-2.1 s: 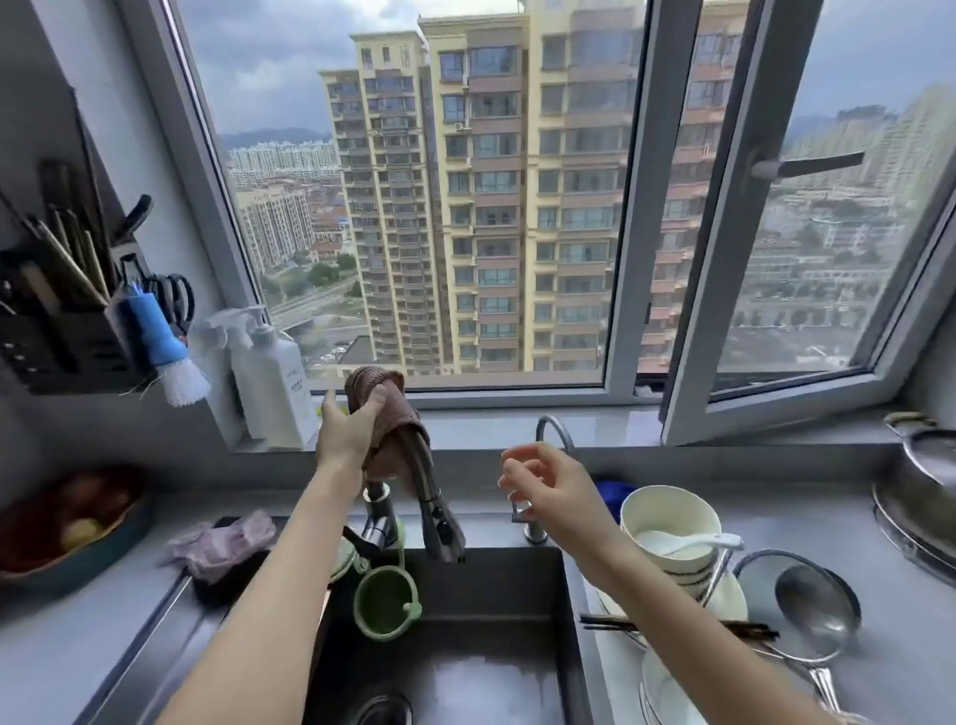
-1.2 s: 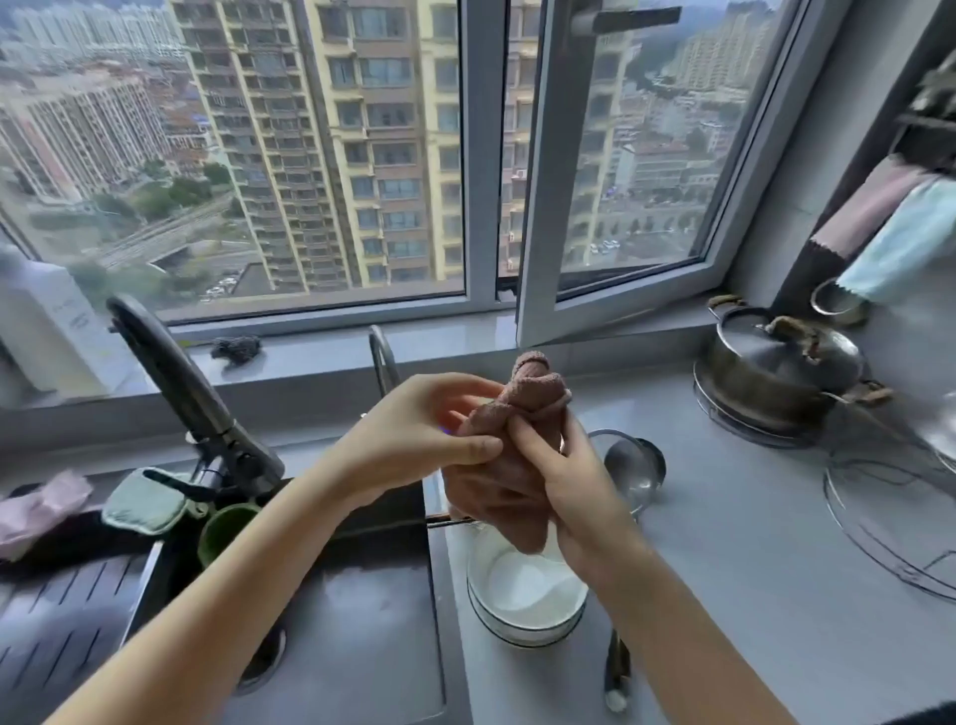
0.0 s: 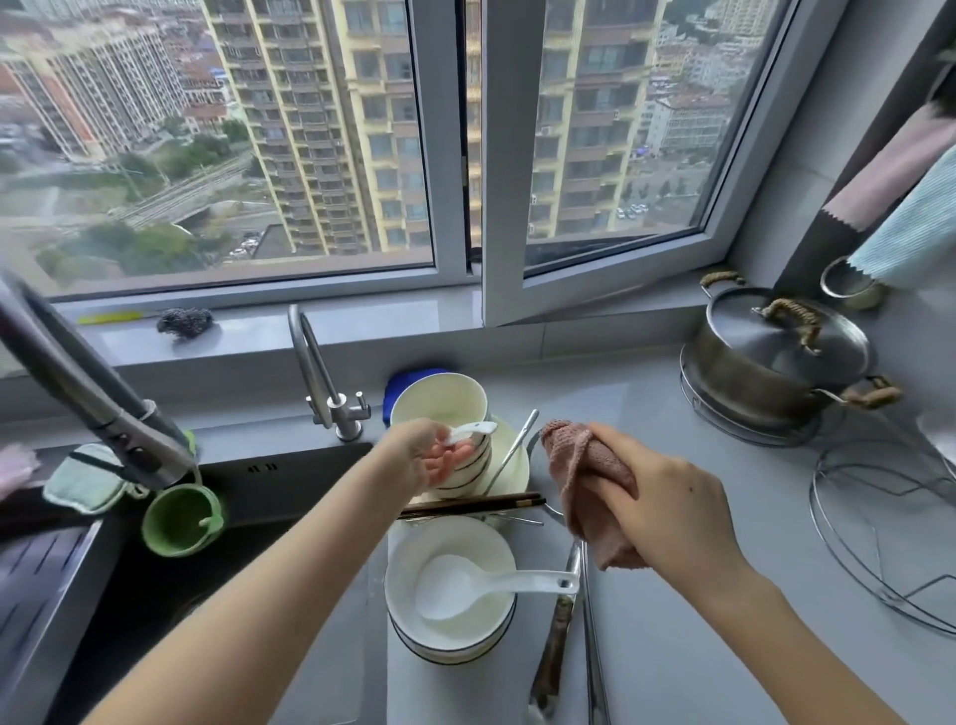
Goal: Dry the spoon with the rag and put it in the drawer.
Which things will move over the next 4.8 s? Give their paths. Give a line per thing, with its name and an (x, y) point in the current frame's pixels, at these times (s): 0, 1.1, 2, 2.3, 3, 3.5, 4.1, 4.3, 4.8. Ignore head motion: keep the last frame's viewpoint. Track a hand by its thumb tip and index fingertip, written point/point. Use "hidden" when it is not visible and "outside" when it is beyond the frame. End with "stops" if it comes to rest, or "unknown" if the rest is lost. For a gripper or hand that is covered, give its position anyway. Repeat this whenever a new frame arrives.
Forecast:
pink rag: (587, 490) (337, 446) (363, 501) (375, 502) (432, 467) (531, 522) outside outside hidden
small white soup spoon: (466, 432) (273, 443) (290, 488) (286, 492) (378, 472) (419, 517) outside outside hidden
left hand: (450, 441)/(459, 447) (246, 445)/(264, 475) (272, 490)/(275, 523) (263, 490)/(275, 528) (358, 488)/(353, 530) (380, 535)/(369, 577) outside outside unknown
right hand: (581, 465)/(574, 412) (330, 408)/(346, 357) (348, 436)/(357, 438) (341, 511)/(328, 432) (455, 417)/(445, 428) (552, 451)/(550, 497) outside outside unknown

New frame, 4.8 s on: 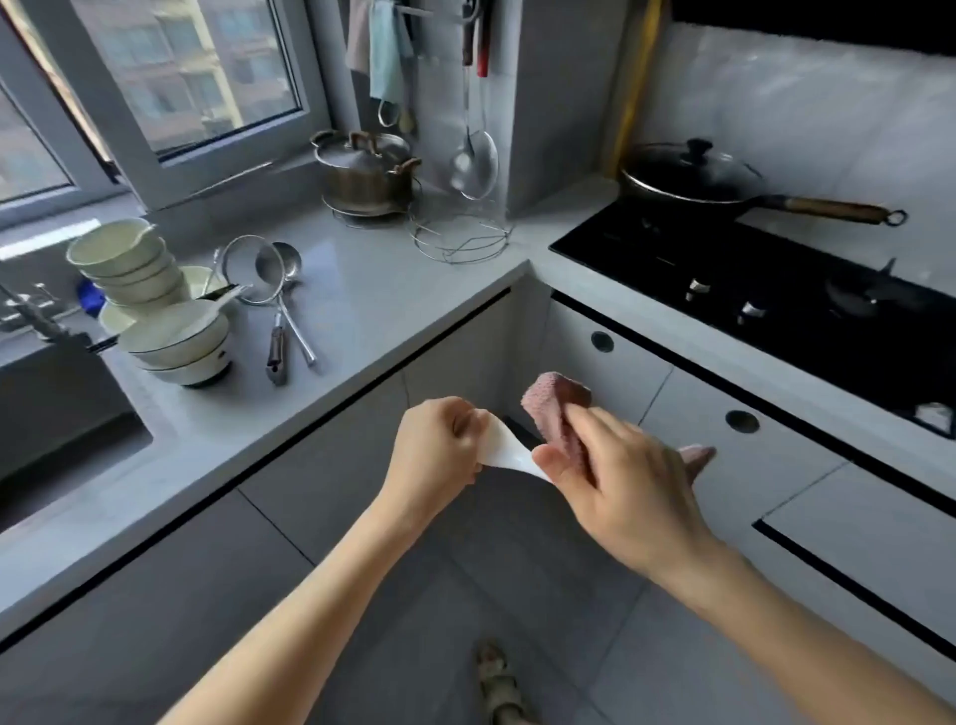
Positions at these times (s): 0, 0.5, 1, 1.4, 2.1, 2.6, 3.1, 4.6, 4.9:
pink rag: (560, 419) outside outside outside outside outside outside outside outside
small white soup spoon: (511, 451) (844, 632) outside outside outside outside outside (861, 515) (867, 515)
gray drawer with wire dish rack: (881, 550) (881, 550) (881, 550) (881, 550) outside outside outside stops
left hand: (473, 411)/(472, 443) (807, 567)/(813, 612) outside outside outside outside outside (855, 541)/(838, 515) (856, 534)/(842, 507)
right hand: (536, 437)/(555, 448) outside/(887, 717) outside outside outside outside outside outside outside

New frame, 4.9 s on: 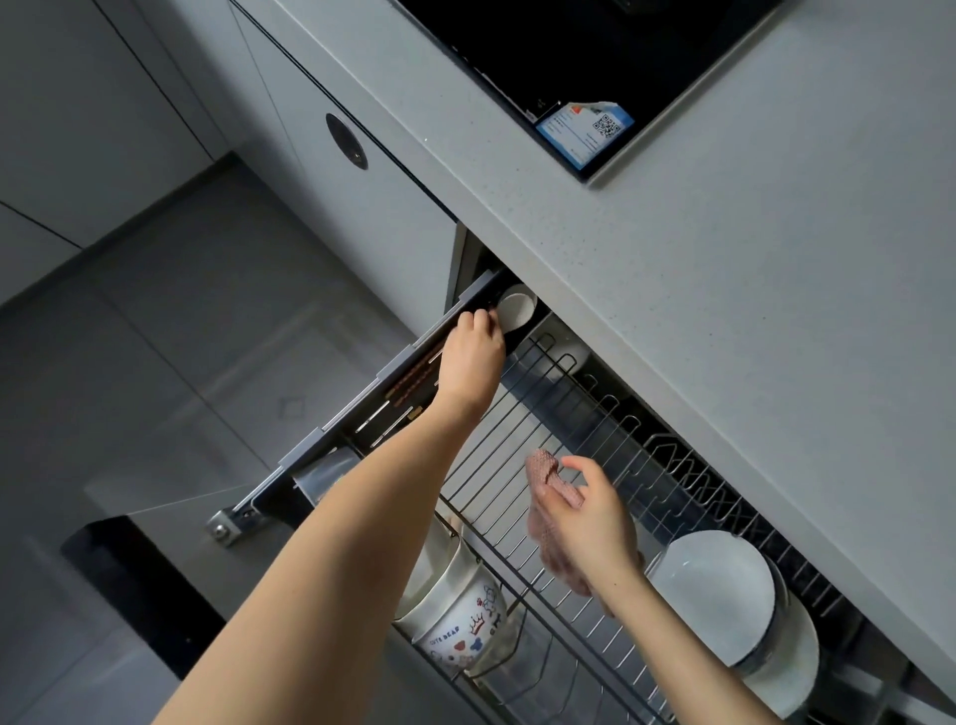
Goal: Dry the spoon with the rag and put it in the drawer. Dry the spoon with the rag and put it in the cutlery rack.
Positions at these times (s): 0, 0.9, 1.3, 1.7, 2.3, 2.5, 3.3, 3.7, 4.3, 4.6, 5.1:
pink rag: (553, 520) (474, 573) outside hidden hidden hidden hidden hidden hidden hidden hidden
small white soup spoon: (509, 312) (496, 333) (496, 333) hidden hidden hidden hidden hidden hidden hidden hidden
left hand: (482, 338)/(485, 299) (244, 411)/(261, 384) outside unknown
right hand: (539, 483)/(554, 462) (459, 481)/(466, 444) outside unknown

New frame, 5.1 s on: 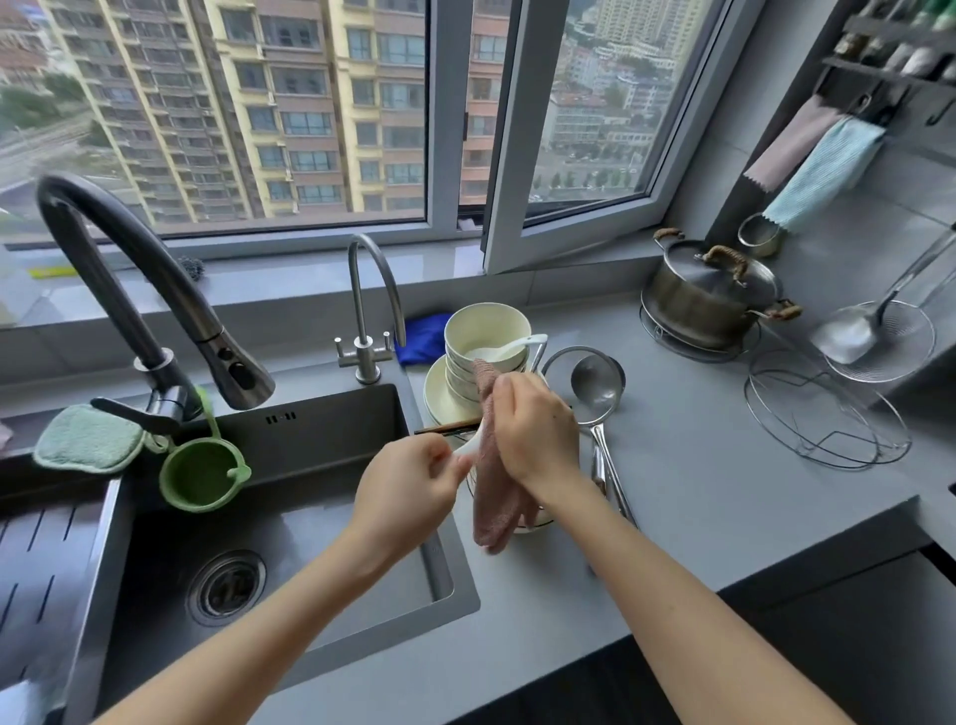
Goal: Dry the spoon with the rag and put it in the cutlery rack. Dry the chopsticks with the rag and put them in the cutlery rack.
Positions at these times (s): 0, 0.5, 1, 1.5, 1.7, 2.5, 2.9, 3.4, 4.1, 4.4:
pink rag: (496, 471) (508, 432) (393, 389) (342, 484) (311, 497) outside outside outside outside (348, 551)
large white rice spoon: (471, 445) (495, 356) (363, 387) (144, 461) outside hidden outside outside hidden hidden
left hand: (466, 448)/(435, 479) (477, 402)/(483, 441) (354, 321)/(380, 373) outside/(27, 438) outside unknown
right hand: (510, 373)/(498, 402) (520, 374)/(484, 382) (425, 407)/(391, 377) (385, 475)/(338, 448) (268, 463)/(221, 439) outside outside outside outside (370, 490)/(350, 440)

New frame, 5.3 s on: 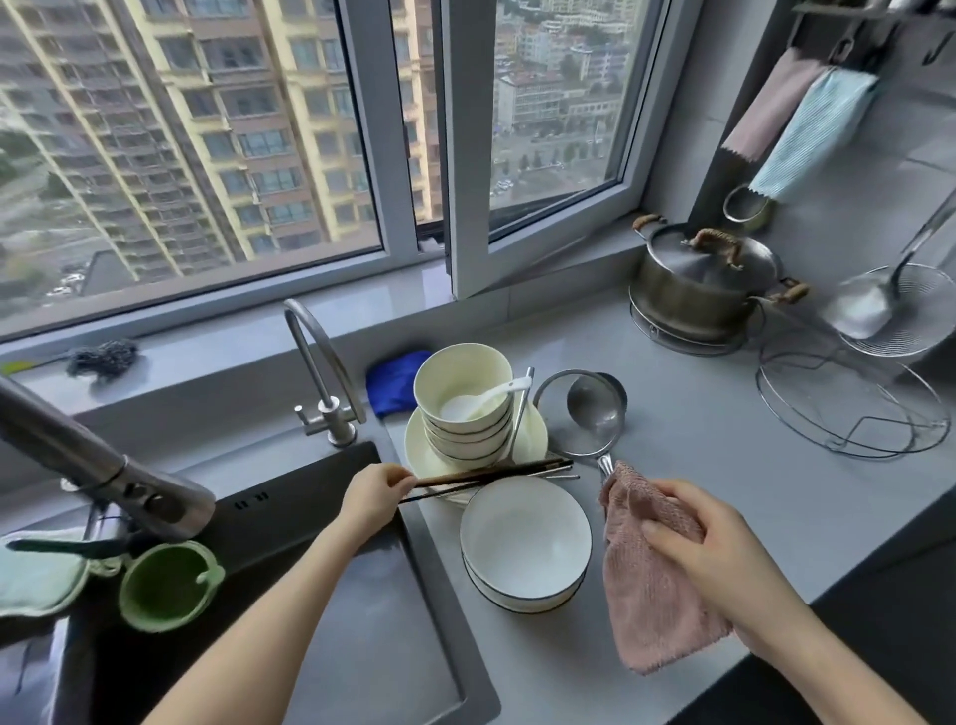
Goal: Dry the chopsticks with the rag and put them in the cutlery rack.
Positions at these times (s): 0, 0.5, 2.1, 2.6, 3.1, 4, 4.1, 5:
pink rag: (651, 576) (591, 534) (376, 584) (347, 535) (329, 535) (284, 568) (295, 562) (406, 477)
pair of brown wooden chopsticks: (485, 474) (465, 475) (407, 403) (399, 518) (366, 551) (332, 581) (336, 578) (288, 562)
left hand: (413, 475)/(414, 483) (386, 467)/(389, 472) (266, 483)/(285, 542) (199, 635)/(199, 652) (173, 642)/(163, 634) (175, 664)/(174, 642) (174, 665)/(176, 628) (99, 663)/(110, 655)
right hand: (641, 524)/(626, 494) (579, 493)/(567, 463) (371, 474)/(361, 470) (385, 485)/(383, 497) (385, 540)/(392, 515) (335, 579)/(316, 558) (353, 566)/(336, 540) (455, 442)/(453, 442)

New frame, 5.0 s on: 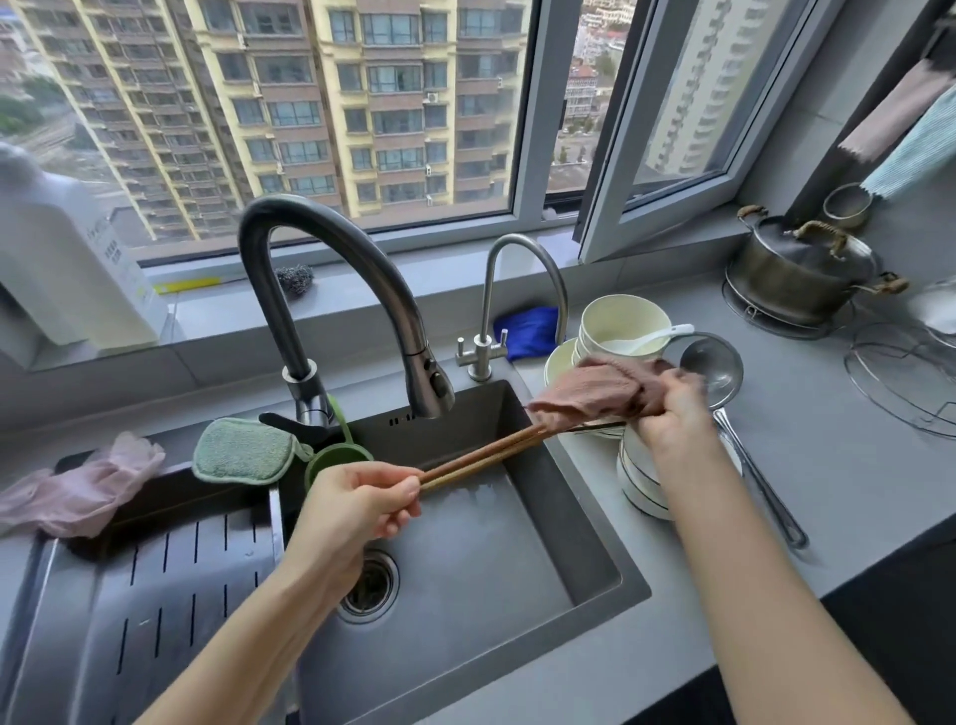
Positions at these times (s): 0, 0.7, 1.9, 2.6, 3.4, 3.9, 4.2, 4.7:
pink rag: (600, 392) (621, 471) (650, 379) (578, 491) (308, 354) outside outside outside
pair of brown wooden chopsticks: (500, 450) (510, 441) (577, 414) (489, 361) outside hidden outside outside
left hand: (416, 487)/(425, 482) (429, 492)/(440, 495) (494, 465)/(506, 484) (488, 335)/(508, 330) outside unknown
right hand: (648, 365)/(655, 363) (678, 431)/(677, 436) (671, 351)/(678, 345) (555, 456)/(532, 429) (169, 330)/(129, 196) outside outside outside

